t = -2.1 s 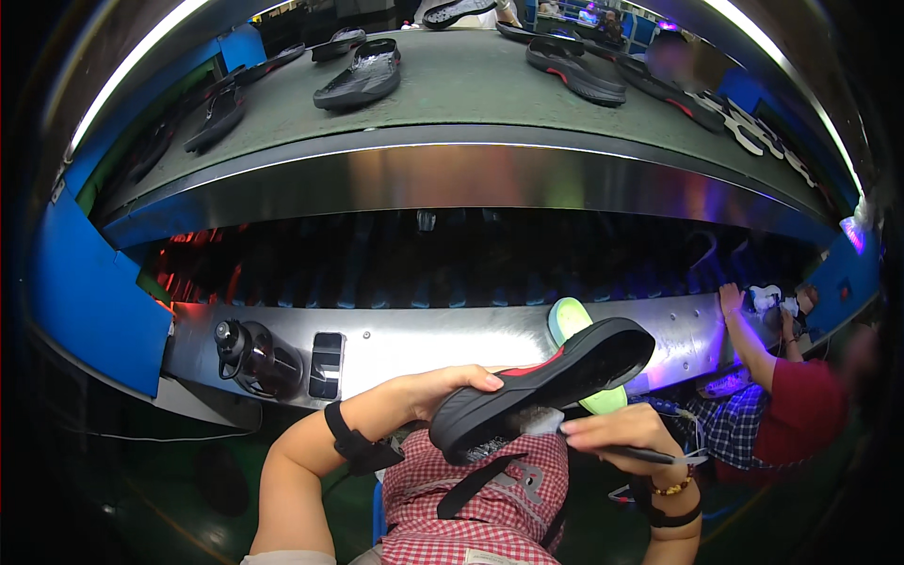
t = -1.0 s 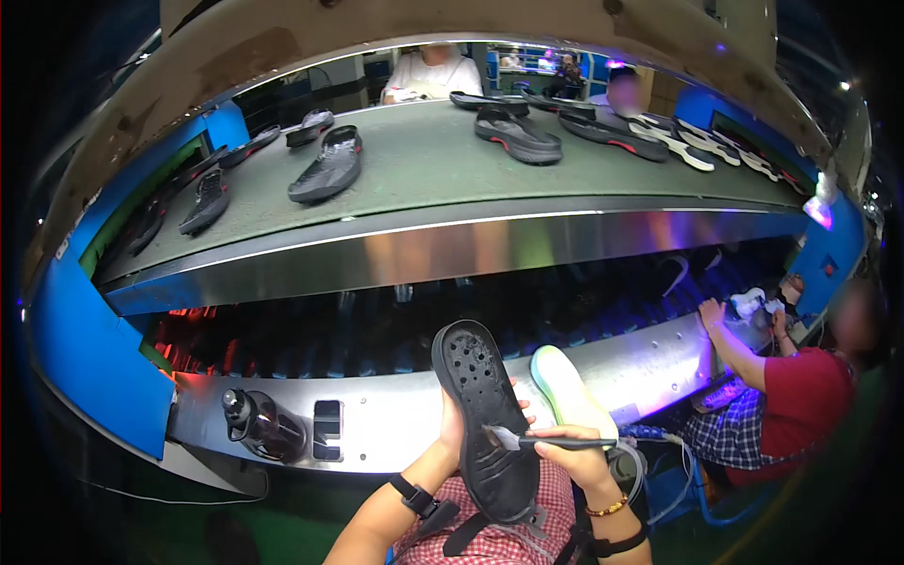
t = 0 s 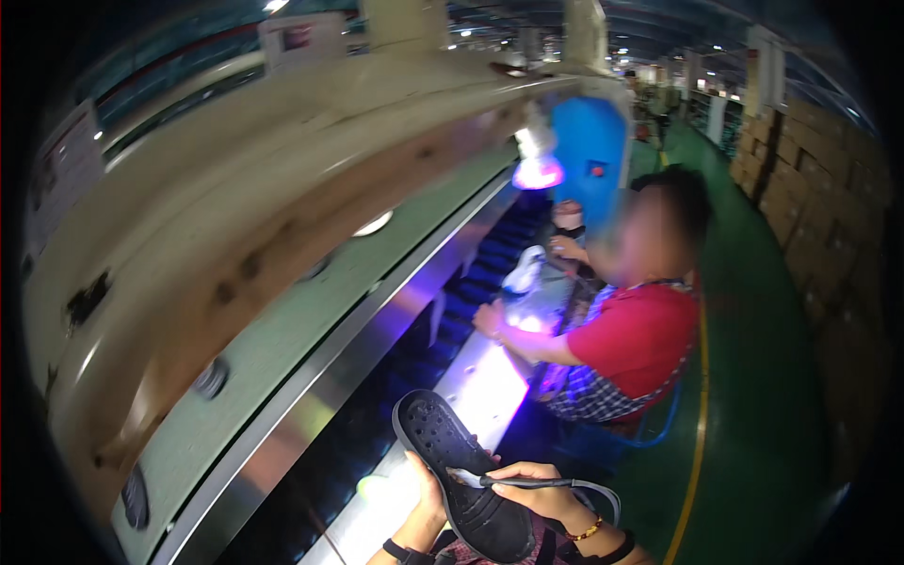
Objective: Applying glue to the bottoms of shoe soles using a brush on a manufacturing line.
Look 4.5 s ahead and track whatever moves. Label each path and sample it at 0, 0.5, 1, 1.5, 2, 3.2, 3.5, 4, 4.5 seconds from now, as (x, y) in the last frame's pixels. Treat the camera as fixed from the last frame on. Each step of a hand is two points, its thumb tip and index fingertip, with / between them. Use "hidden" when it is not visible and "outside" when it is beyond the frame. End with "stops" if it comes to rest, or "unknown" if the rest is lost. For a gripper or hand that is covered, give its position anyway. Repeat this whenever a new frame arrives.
black shoe sole with red accent: (460, 473) (644, 444) (807, 450) (796, 452) (782, 429) (782, 435) (788, 448) (793, 459) (790, 457)
glue brush with tube: (508, 482) (678, 482) (718, 466) (751, 449) (778, 433) (773, 466) (774, 484) (784, 478) (782, 476)
left hand: (401, 449)/(474, 440) (633, 405)/(658, 442) (795, 411)/(783, 456) (800, 404)/(782, 449) (800, 399)/(780, 444) (809, 410)/(787, 450) (820, 423)/(799, 461) (823, 441)/(795, 478) (822, 435)/(794, 474)
right hand: (496, 488)/(490, 476) (665, 483)/(672, 470) (781, 489)/(779, 487) (782, 465)/(777, 468) (770, 435)/(772, 434) (772, 458)/(777, 459) (777, 476)/(779, 478) (786, 472)/(780, 481) (787, 470)/(780, 478)

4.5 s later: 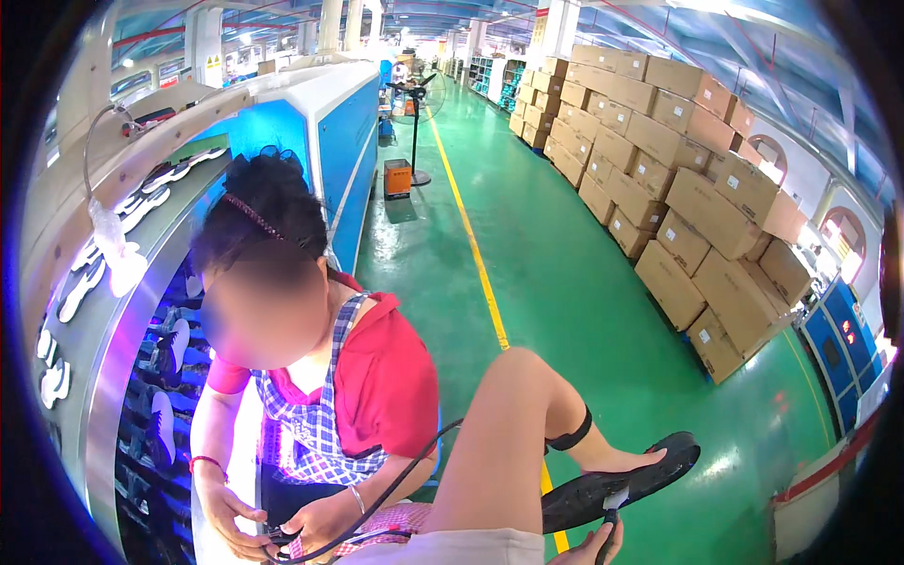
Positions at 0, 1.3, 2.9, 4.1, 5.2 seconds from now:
black shoe sole with red accent: (621, 484) (641, 495) (662, 467) (243, 497) hidden
glue brush with tube: (609, 527) (606, 547) (624, 530) (370, 552) outside
left hand: (666, 451)/(639, 496) (681, 456)/(663, 507) (691, 415)/(688, 456) (202, 534)/(228, 461) unknown
right hand: (611, 526)/(611, 521) (599, 544)/(613, 542) (619, 532)/(627, 522) (370, 561)/(353, 555) outside

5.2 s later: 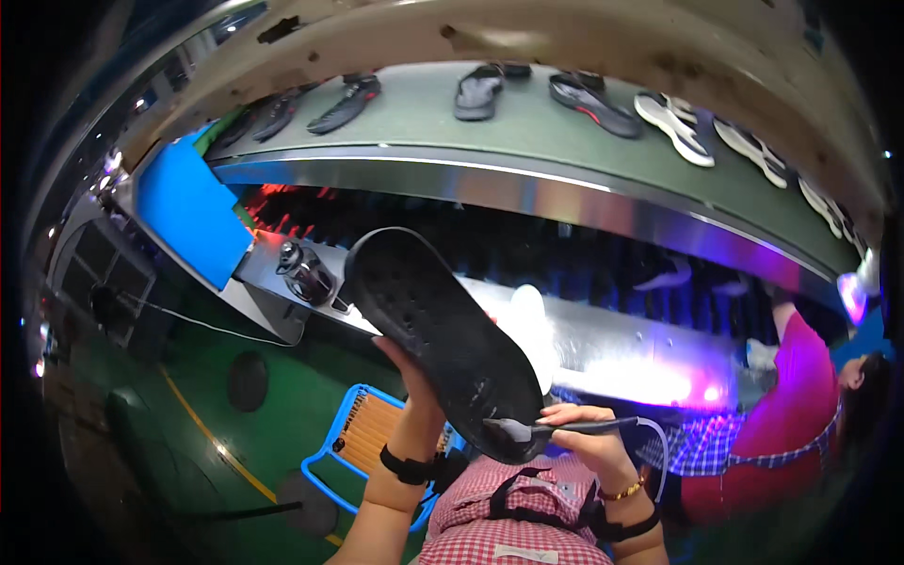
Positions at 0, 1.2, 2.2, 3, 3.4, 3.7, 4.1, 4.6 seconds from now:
black shoe sole with red accent: (446, 343) (432, 229) (417, 236) (426, 229) (413, 231) (409, 223) (423, 217) (463, 263)
glue brush with tube: (562, 428) (453, 255) (403, 265) (384, 293) (414, 295) (408, 309) (413, 321) (429, 324)
left hand: (369, 336)/(458, 301) (399, 200)/(447, 197) (372, 270)/(398, 254) (377, 268)/(414, 260) (376, 262)/(414, 252) (369, 254)/(422, 247) (372, 248)/(428, 250) (405, 265)/(434, 273)
right hand: (554, 437)/(547, 421) (439, 258)/(442, 248) (394, 265)/(402, 253) (380, 291)/(383, 278) (395, 303)/(400, 290) (398, 312)/(401, 297) (402, 330)/(399, 314) (422, 335)/(414, 318)

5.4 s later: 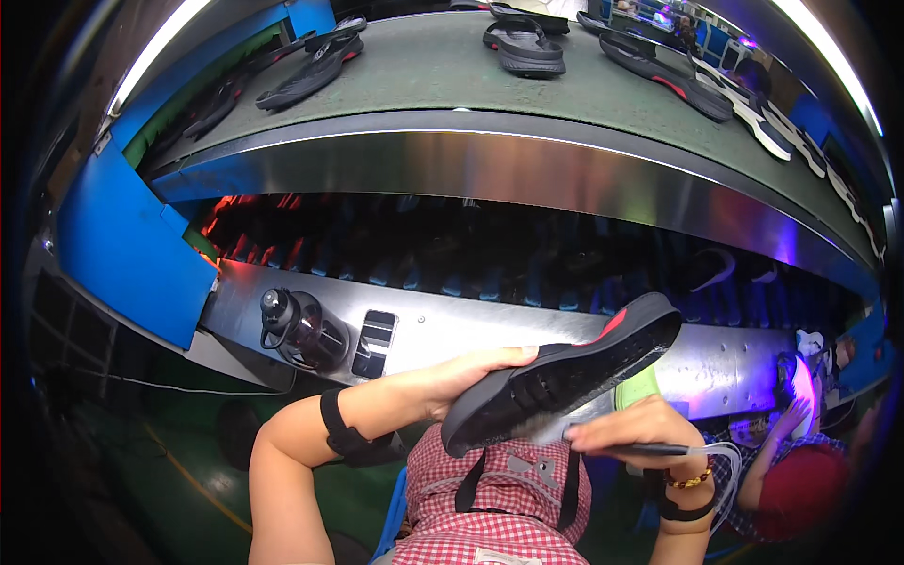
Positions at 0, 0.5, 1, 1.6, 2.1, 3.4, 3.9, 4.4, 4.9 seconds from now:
black shoe sole with red accent: (562, 379) (551, 373) (551, 371) (566, 382) (566, 370) (479, 45) (412, 42) stops
glue brush with tube: (600, 442) (608, 428) (632, 409) (601, 432) (654, 410) (652, 396) (648, 395) (647, 396) (686, 396)
black shoe sole with red accent: (524, 47) (524, 47) (524, 47) (524, 47) (524, 47) hidden (506, 36) (528, 78) (500, 280)
left hand: (532, 354)/(554, 375) (522, 347)/(543, 369) (514, 355)/(531, 370) (533, 369)/(547, 390) (506, 370)/(522, 378) (378, 76)/(476, 36) (509, 54)/(461, 43) (554, 98)/(537, 109) (449, 329)/(544, 301)
right hand: (605, 455)/(581, 442) (619, 437)/(595, 431) (630, 422)/(620, 412) (605, 442)/(583, 432) (641, 416)/(635, 406) (661, 398)/(645, 387) (649, 406)/(652, 388) (644, 412)/(659, 389) (684, 403)/(686, 382)

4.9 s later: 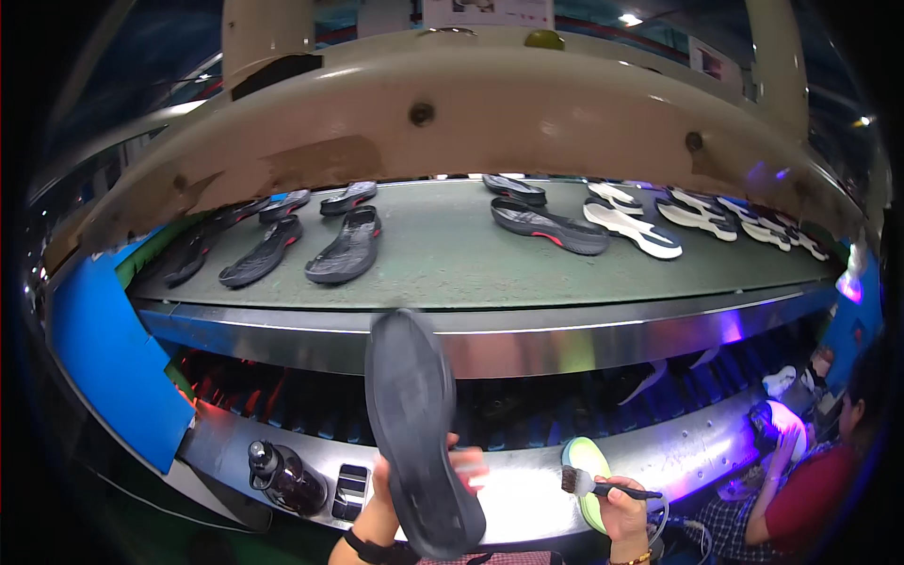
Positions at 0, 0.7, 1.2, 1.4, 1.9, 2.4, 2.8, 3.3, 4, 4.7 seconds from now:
glue brush with tube: (610, 489) (526, 454) (517, 550) (545, 483) (533, 530) (555, 497) (546, 541) (551, 534) (562, 519) (578, 540)
black shoe sole with red accent: (420, 431) (494, 497) (463, 485) (497, 493) (494, 480) (496, 473) (462, 456) (435, 452) (477, 411) (566, 490)
left hand: (382, 465)/(454, 443) (442, 482)/(504, 477) (414, 474)/(472, 468) (439, 481)/(502, 472) (433, 473)/(509, 465) (417, 473)/(492, 453) (387, 474)/(484, 444) (359, 472)/(445, 434) (441, 498)/(504, 444) (520, 511)/(545, 511)
right hand: (609, 495)/(607, 479) (516, 457)/(513, 447) (509, 559)/(503, 547) (527, 494)/(526, 478) (513, 543)/(506, 532) (538, 516)/(535, 500) (536, 551)/(531, 539) (543, 551)/(539, 538) (561, 529)/(556, 511) (580, 554)/(562, 549)

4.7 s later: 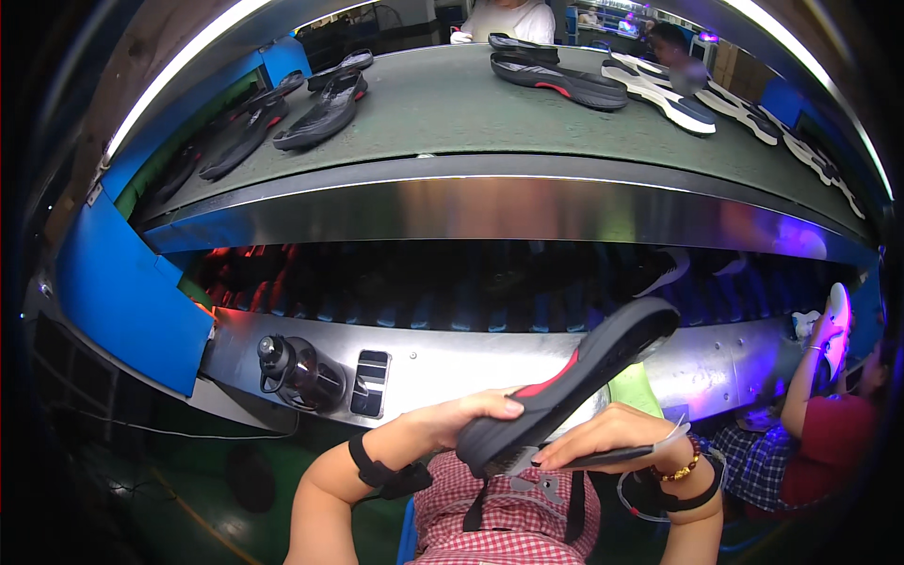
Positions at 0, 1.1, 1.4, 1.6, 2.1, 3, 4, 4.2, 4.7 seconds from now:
glue brush with tube: (576, 456) (610, 415) (594, 419) (567, 395) (567, 457) (604, 453) (621, 433) (617, 430) (601, 433)
black shoe sole with red accent: (571, 387) (537, 387) (477, 363) (504, 388) (479, 375) (465, 358) (498, 332) (499, 321) (530, 292)
left hand: (512, 408)/(546, 411) (443, 396)/(476, 395) (414, 334)/(473, 326) (441, 348)/(522, 343) (399, 347)/(485, 322) (356, 366)/(460, 287) (388, 332)/(508, 262) (400, 304)/(502, 265) (477, 374)/(549, 339)
right hand: (576, 476)/(556, 466) (606, 436)/(599, 419) (588, 438)/(587, 413) (552, 401)/(547, 388) (557, 467)/(550, 450) (586, 468)/(578, 450) (611, 451)/(606, 435) (615, 439)/(610, 425) (585, 446)/(582, 430)

